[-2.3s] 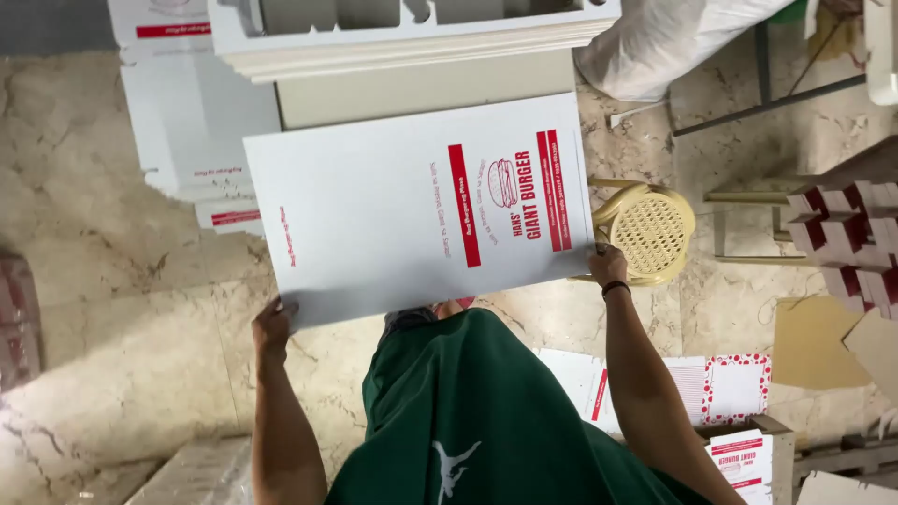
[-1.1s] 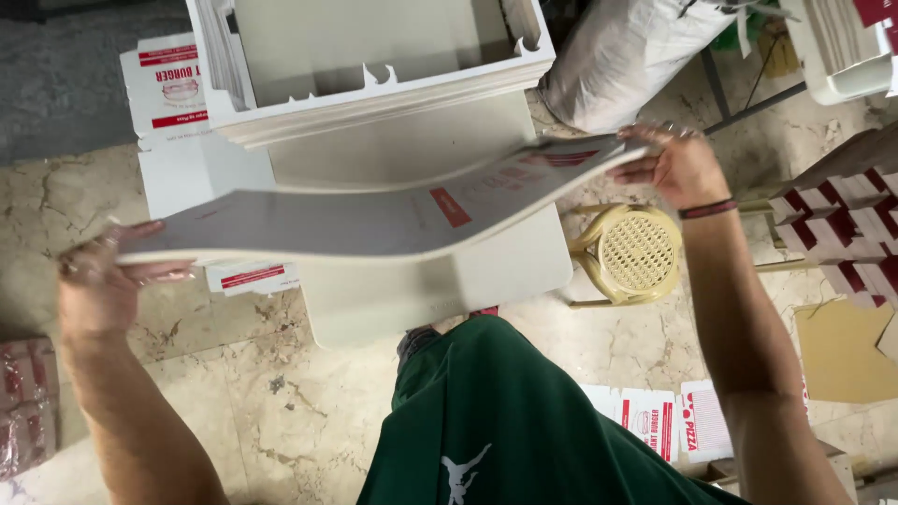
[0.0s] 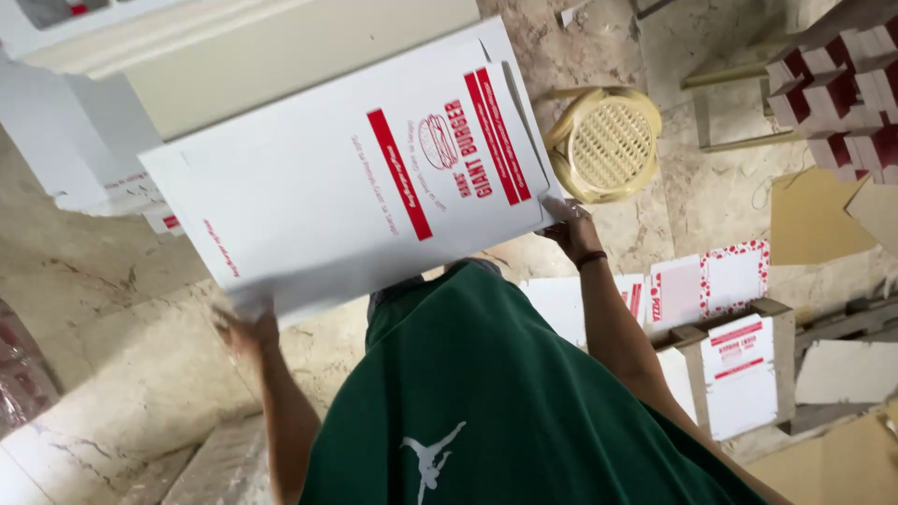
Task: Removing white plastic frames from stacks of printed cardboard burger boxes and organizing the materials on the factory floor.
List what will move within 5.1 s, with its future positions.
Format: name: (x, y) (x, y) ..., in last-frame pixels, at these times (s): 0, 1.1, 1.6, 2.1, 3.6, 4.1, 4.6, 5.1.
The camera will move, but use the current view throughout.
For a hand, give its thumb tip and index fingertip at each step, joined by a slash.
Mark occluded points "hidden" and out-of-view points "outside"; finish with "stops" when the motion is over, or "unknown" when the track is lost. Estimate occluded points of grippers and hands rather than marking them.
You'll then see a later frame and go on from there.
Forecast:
stack of printed cardboard burger box blanks: (358, 175) (348, 169) (345, 183) (335, 185) (369, 163) (369, 155) stops
white die-cut trim frame: (358, 175) (348, 168) (346, 187) (337, 137) (379, 165) (376, 157) stops
left hand: (277, 303)/(227, 295) (486, 179)/(464, 127) (444, 113)/(436, 49) (467, 151)/(483, 97) (392, 237)/(444, 234) (394, 221)/(448, 211) (383, 227)/(431, 206) (408, 232)/(433, 187)
right hand: (555, 197)/(552, 201) (542, 194)/(536, 210) (474, 49)/(502, 59) (479, 40)/(520, 1) (427, 240)/(432, 252) (428, 226)/(429, 237) (422, 235)/(430, 239) (426, 229)/(426, 248)

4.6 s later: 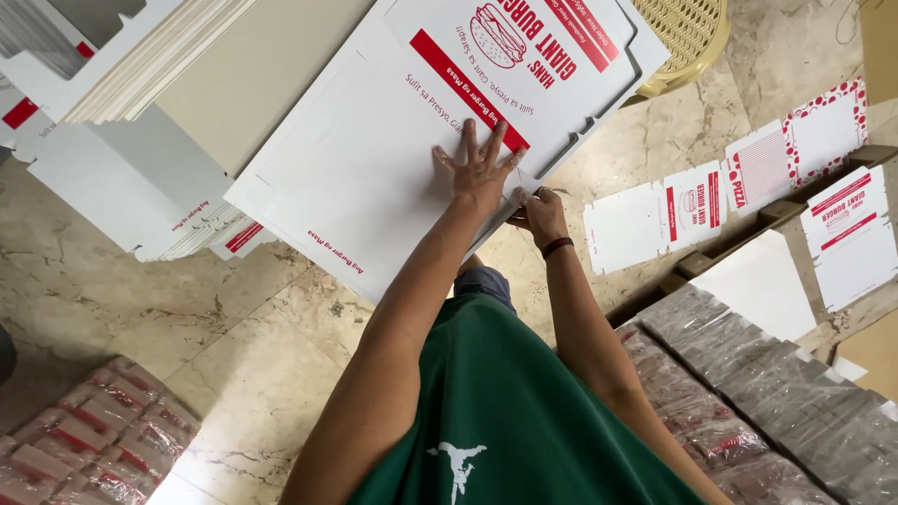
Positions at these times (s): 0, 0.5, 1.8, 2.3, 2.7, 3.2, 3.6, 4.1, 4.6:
stack of printed cardboard burger box blanks: (435, 119) (437, 120) (444, 119) (444, 120) (441, 127) (454, 129) (442, 147) (406, 198) (401, 199)
white die-cut trim frame: (442, 119) (443, 120) (452, 119) (460, 118) (454, 125) (473, 123) (448, 146) (409, 194) (401, 205)
left hand: (477, 191)/(522, 152) (505, 188)/(521, 130) (475, 198)/(499, 142) (479, 197)/(497, 143) (479, 195)/(499, 143) (489, 194)/(498, 144) (461, 210)/(490, 163) (402, 301)/(405, 238) (387, 282)/(409, 228)
right hand: (515, 187)/(520, 189) (521, 179)/(523, 199) (513, 192)/(518, 207) (509, 190)/(531, 216) (512, 191)/(515, 210) (519, 185)/(523, 222) (522, 220)/(518, 219) (403, 309)/(406, 315) (400, 308)/(403, 329)

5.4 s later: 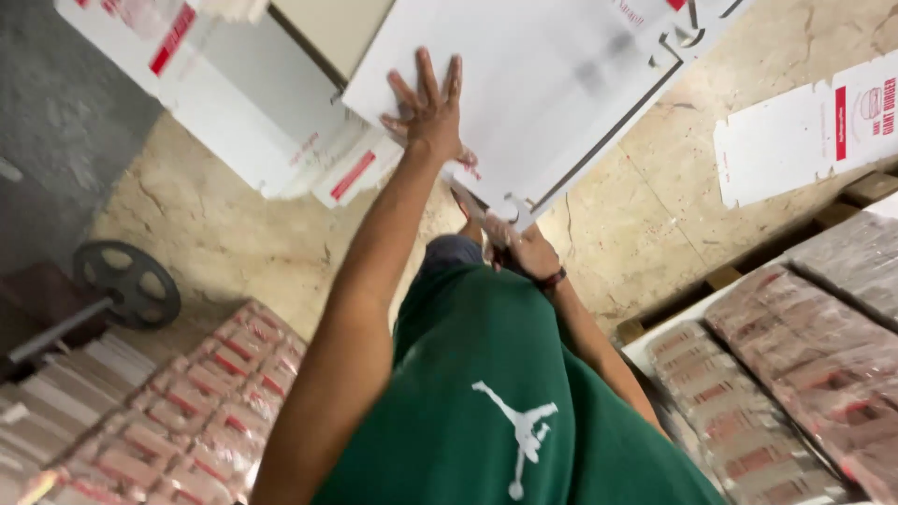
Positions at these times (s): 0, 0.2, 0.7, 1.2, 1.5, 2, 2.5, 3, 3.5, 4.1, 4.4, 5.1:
stack of printed cardboard burger box blanks: (533, 84) (527, 84) (577, 25) (571, 128) (560, 111) (589, 115) (538, 69) (531, 35) (541, 9) (558, 8) (557, 7) (538, 24)
white die-cut trim frame: (533, 91) (526, 92) (577, 25) (573, 130) (563, 113) (591, 115) (539, 68) (525, 44) (540, 10) outside outside (540, 23)
left hand: (466, 165)/(453, 68) (468, 162)/(450, 63) (409, 99)/(385, 80) (567, 298)/(553, 292) (707, 250)/(706, 242) (525, 229)/(520, 218) (582, 192)/(588, 191) outside outside outside outside outside
right hand: (495, 228)/(487, 230) (503, 227)/(497, 236) (547, 211)/(546, 216) (777, 191)/(765, 182) (767, 198)/(770, 174) (859, 197)/(869, 168) outside outside outside outside outside outside

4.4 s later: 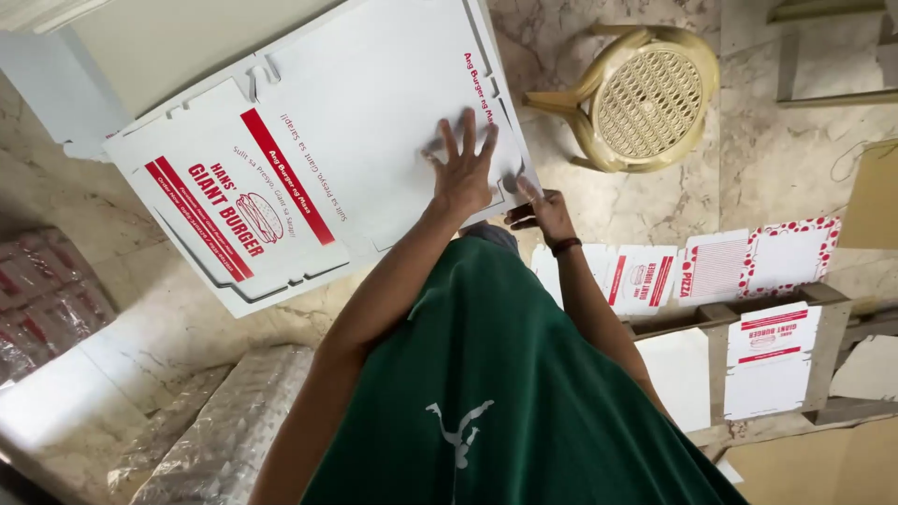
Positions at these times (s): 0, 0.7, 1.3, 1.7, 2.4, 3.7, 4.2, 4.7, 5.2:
stack of printed cardboard burger box blanks: (320, 157) (311, 159) (312, 160) (317, 167) (334, 181) (321, 158) (318, 163) (331, 162) (336, 163)
white die-cut trim frame: (320, 157) (312, 159) (308, 159) (316, 167) (347, 177) (296, 168) (284, 175) (337, 162) (336, 163)
left hand: (488, 187)/(493, 131) (475, 190)/(497, 132) (464, 177)/(479, 120) (454, 179)/(471, 131) (367, 245)/(359, 179) (332, 235)/(381, 234) (329, 227)/(359, 178) (285, 211)/(266, 178) (221, 262)/(222, 255)
right hand: (514, 180)/(509, 203) (500, 188)/(509, 218) (500, 189)/(498, 216) (515, 195)/(508, 213) (378, 255)/(378, 239) (324, 247)/(329, 280) (315, 250)/(319, 276) (356, 241)/(376, 264) (384, 277)/(402, 270)

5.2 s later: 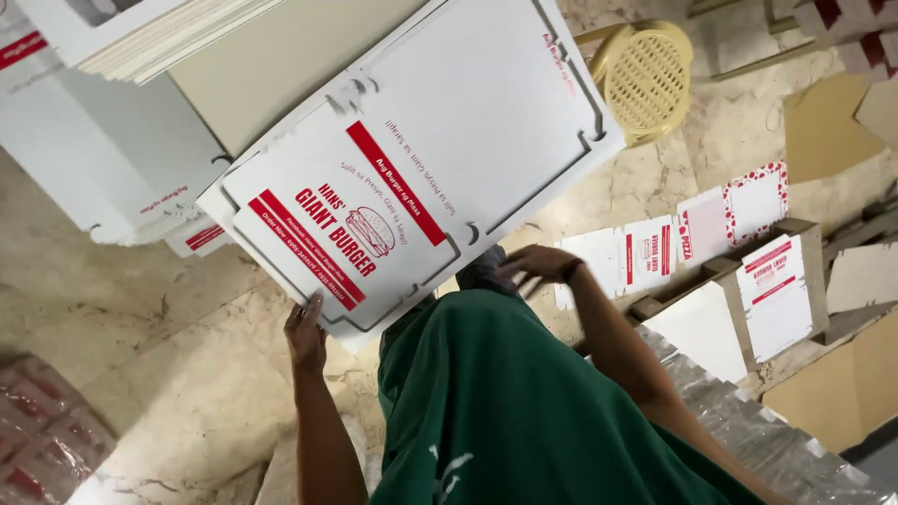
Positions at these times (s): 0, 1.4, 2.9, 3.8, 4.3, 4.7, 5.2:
stack of printed cardboard burger box blanks: (414, 171) (416, 165) (415, 152) (422, 170) (428, 153) stops
white die-cut trim frame: (414, 171) (415, 163) (414, 150) (422, 172) (442, 144) (450, 132) (431, 135)
left hand: (318, 297)/(312, 292) (240, 202)/(183, 171) (239, 194)/(170, 173) (318, 294)/(310, 296) (303, 302)/(299, 301) (255, 303)/(248, 322) (162, 302)/(159, 339)
right hand: (500, 259)/(502, 256) outside outside (572, 77)/(591, 75) (605, 43)/(612, 35) outside/(643, 4) outside

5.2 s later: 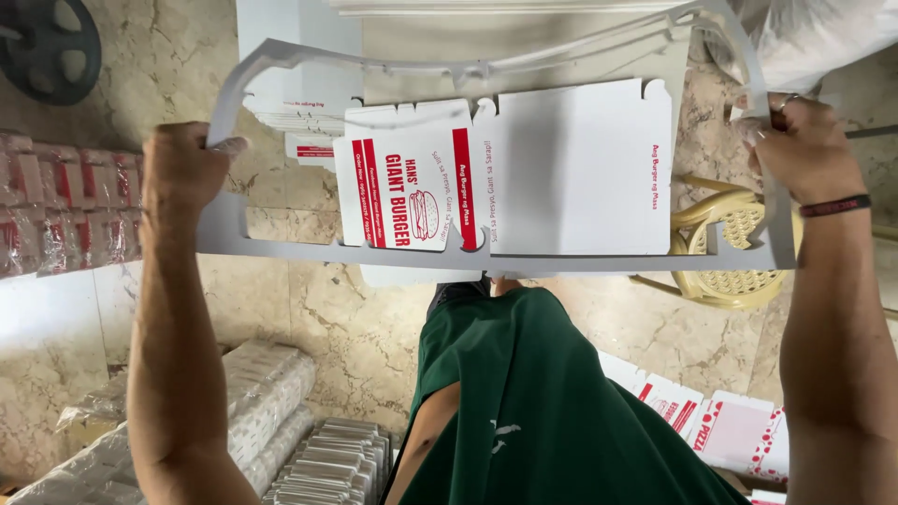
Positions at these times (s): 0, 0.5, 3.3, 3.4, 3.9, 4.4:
stack of printed cardboard burger box blanks: (502, 182) (502, 182) (502, 182) (502, 182) (490, 195) (469, 289)
white die-cut trim frame: (494, 157) (509, 155) outside stops
left hand: (245, 150)/(225, 170) (202, 123)/(189, 152) outside (283, 27)/(265, 15) (356, 211)/(345, 195) (325, 276)/(323, 256)
right hand: (739, 130)/(743, 139) (812, 96)/(807, 71) unknown

